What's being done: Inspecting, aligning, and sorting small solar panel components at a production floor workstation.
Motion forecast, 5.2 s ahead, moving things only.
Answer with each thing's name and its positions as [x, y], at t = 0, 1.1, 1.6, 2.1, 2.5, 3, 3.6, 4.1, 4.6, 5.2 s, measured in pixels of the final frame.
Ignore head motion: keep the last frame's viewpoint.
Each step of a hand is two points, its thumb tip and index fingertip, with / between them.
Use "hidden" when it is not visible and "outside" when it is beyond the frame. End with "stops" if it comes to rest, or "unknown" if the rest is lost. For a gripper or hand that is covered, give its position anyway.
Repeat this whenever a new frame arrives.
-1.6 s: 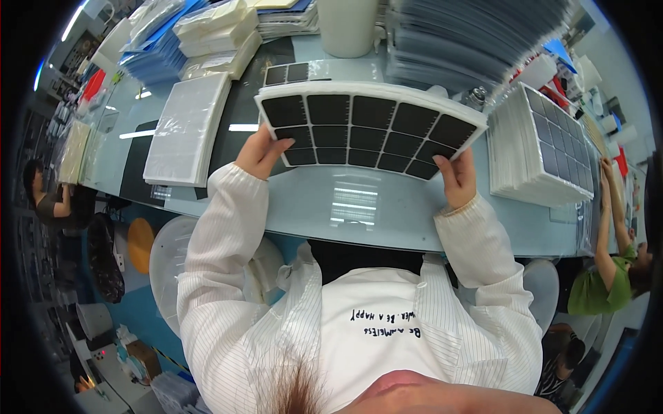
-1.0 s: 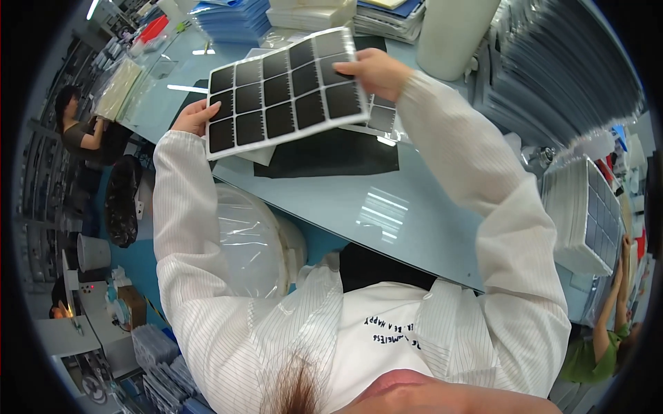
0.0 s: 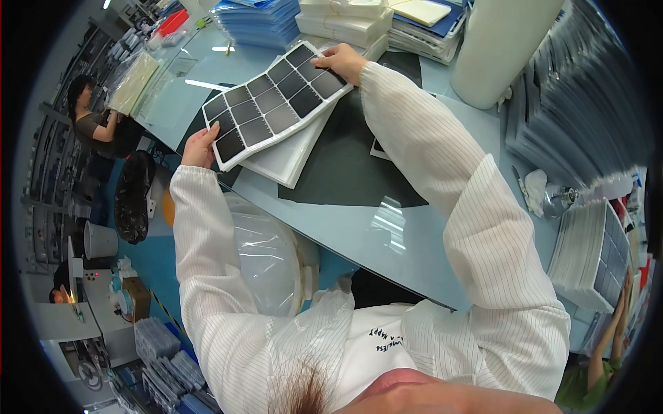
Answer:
bunch of white sheets with black cell grids: [612, 256] [612, 256] [612, 256] [612, 256] [619, 262] stops
left hand: [216, 122]/[224, 123] [266, 122]/[269, 121] [543, 257]/[546, 252] [572, 281]/[594, 278] [573, 300]/[588, 287] [569, 288]/[586, 280] [572, 288]/[589, 277] [574, 300]/[589, 289] [570, 291]/[583, 285] [573, 302]/[584, 292]
right hand: [309, 62]/[315, 64] [471, 196]/[474, 181] [622, 256]/[624, 248] [608, 226]/[600, 227] [612, 234]/[597, 239] [625, 237]/[608, 243] [625, 237]/[606, 244] [623, 238]/[605, 245] [629, 238]/[608, 244] [628, 239]/[607, 245]

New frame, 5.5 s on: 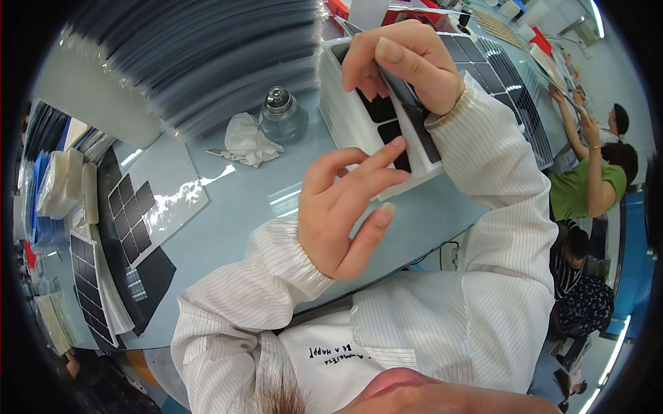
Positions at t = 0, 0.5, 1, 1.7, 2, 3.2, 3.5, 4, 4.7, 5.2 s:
bunch of white sheets with black cell grids: [458, 67] [462, 67] [461, 68] [461, 68] [459, 66] [424, 123] [431, 122] [470, 71] [464, 71] [458, 71]
left hand: [377, 209]/[395, 174] [381, 213]/[394, 181] [381, 215]/[398, 179] [393, 221]/[404, 181] [401, 222]/[415, 180] [397, 224]/[408, 179] [392, 218]/[402, 181] [396, 218]/[404, 180] [377, 212]/[391, 177] [367, 204]/[380, 177]
right hand: [384, 50]/[357, 90] [401, 36]/[365, 84] [401, 46]/[369, 98] [399, 45]/[368, 98] [400, 42]/[370, 101] [446, 19]/[378, 83] outside/[373, 76] [391, 83]/[397, 98] [371, 123]/[395, 96] [362, 125]/[394, 93]

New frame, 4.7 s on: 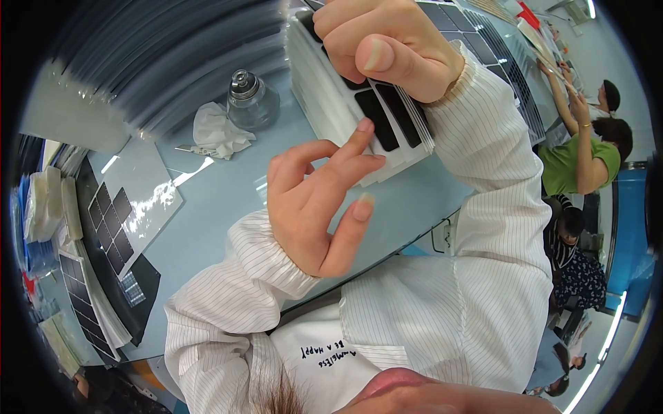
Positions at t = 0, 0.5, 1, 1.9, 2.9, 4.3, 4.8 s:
bunch of white sheets with black cell grids: [454, 35] [445, 35] [447, 34] [444, 33] [440, 35] [398, 65] [426, 37]
left hand: [357, 203]/[371, 162] [346, 196]/[358, 163] [373, 211]/[378, 180] [368, 213]/[377, 188] [356, 204]/[362, 180] [325, 0]/[362, 55] [404, 16]/[391, 18]
right hand: [337, 104]/[370, 69] [329, 106]/[369, 65] [325, 108]/[366, 62] [319, 109]/[356, 65] [333, 110]/[365, 66] [477, 11]/[367, 34] [481, 161]/[372, 95]

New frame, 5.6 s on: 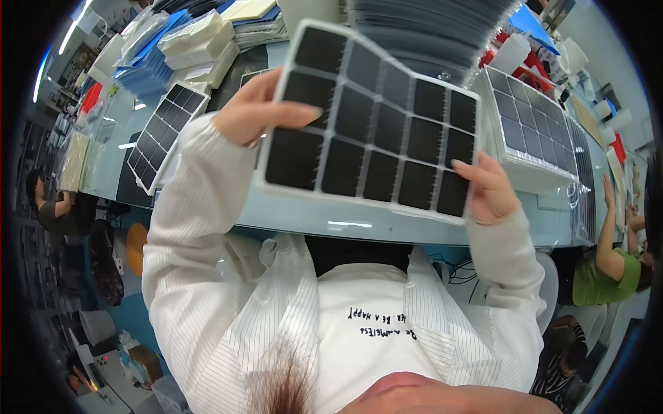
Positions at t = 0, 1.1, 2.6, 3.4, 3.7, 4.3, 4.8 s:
bunch of white sheets with black cell grids: [375, 131] [273, 123] [180, 131] [173, 131] [179, 123] [171, 122] [171, 122]
left hand: [310, 114]/[325, 79] [217, 158]/[221, 144] [145, 169]/[147, 179] [178, 174]/[141, 176] [176, 169]/[141, 170] [378, 130]/[382, 127] [486, 166]/[509, 149]
right hand: [463, 166]/[454, 139] [367, 128]/[362, 101] [197, 82]/[209, 80] [219, 113]/[232, 99] [226, 106]/[233, 86] [463, 111]/[461, 93] [488, 89]/[486, 88]

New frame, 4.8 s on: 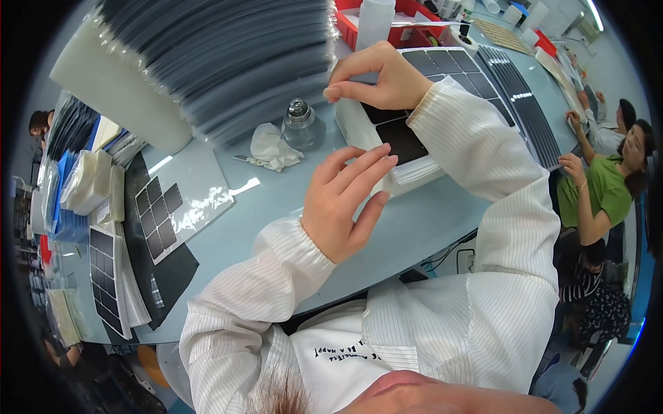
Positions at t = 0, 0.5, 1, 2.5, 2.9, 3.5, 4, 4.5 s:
bunch of white sheets with black cell grids: [435, 85] [432, 83] [441, 83] [445, 81] [445, 80] [449, 79] stops
left hand: [372, 194]/[392, 161] [399, 219]/[404, 168] [384, 218]/[394, 179] [394, 223]/[403, 186] [408, 226]/[416, 188] [396, 225]/[407, 193] [413, 226]/[427, 189] [395, 223]/[405, 186]
right hand: [333, 95]/[334, 94] [343, 102]/[356, 112] [352, 97]/[368, 104] [356, 98]/[365, 103] [349, 105]/[360, 103] [357, 79]/[378, 104] [366, 108]/[382, 112] [365, 90]/[390, 101]

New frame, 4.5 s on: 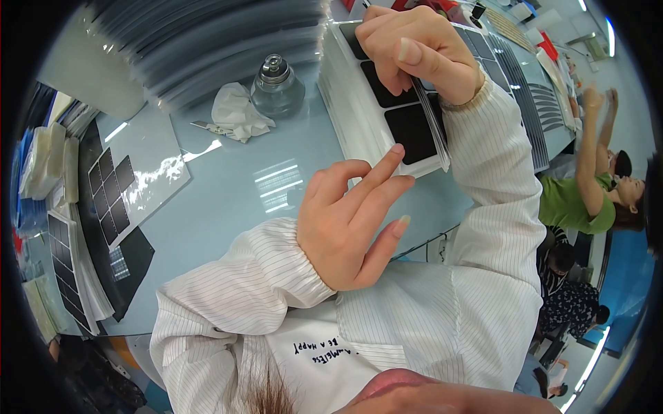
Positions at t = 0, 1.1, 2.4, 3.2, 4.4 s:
bunch of white sheets with black cell grids: [473, 60] [483, 69] [488, 72] [481, 71] [428, 114]
left hand: [384, 221]/[401, 180] [397, 231]/[412, 190] [406, 240]/[422, 188] [415, 243]/[424, 181] [403, 253]/[418, 202]
right hand: [393, 56]/[408, 75] [359, 89]/[380, 75] [366, 95]/[376, 82] [379, 97]/[372, 78] [454, 98]/[382, 83]

